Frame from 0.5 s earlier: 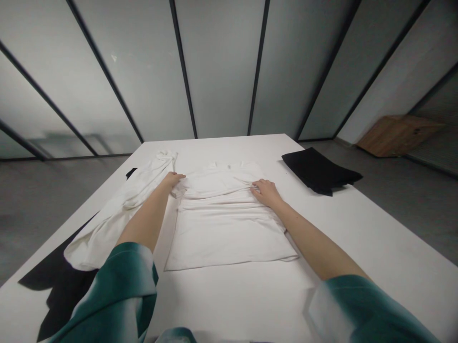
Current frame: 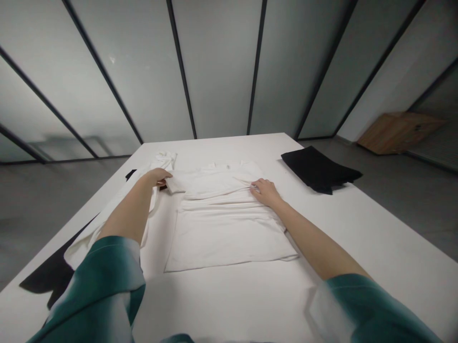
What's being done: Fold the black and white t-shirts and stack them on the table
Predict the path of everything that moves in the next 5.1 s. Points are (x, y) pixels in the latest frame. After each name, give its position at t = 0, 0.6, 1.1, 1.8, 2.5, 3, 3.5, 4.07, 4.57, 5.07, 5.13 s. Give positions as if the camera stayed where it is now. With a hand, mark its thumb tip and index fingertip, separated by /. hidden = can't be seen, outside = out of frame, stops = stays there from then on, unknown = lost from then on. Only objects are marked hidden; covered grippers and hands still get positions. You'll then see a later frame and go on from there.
white t-shirt: (225, 214) (228, 216) (229, 215) (232, 218) (227, 191) (229, 189) (230, 195) (228, 185) (230, 182) (236, 201) (235, 198)
right hand: (252, 189)/(251, 186) (252, 188)/(251, 184) (248, 190)/(252, 186) (257, 172)/(258, 172) (249, 182)/(249, 175) (256, 192)/(257, 183) (264, 205)/(266, 208) (258, 214)/(258, 199) (278, 204)/(267, 199) (289, 191)/(281, 187) (283, 182)/(277, 179)

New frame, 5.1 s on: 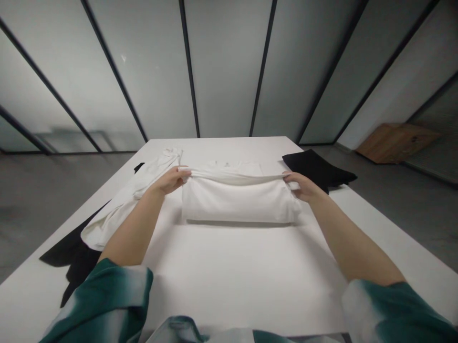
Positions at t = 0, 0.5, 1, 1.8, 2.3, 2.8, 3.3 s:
white t-shirt: (238, 192) (232, 193) (236, 202) (234, 199) (233, 192) (232, 191) (231, 177)
left hand: (191, 176)/(190, 179) (202, 184)/(202, 184) (195, 173)/(193, 174) (192, 172)/(196, 172) (198, 174)/(197, 170) (202, 204)/(197, 194) (207, 188)/(199, 175)
right hand: (283, 180)/(277, 178) (261, 190)/(255, 183) (272, 177)/(271, 176) (269, 167)/(272, 164) (262, 174)/(266, 165) (258, 199)/(261, 188) (253, 186)/(255, 178)

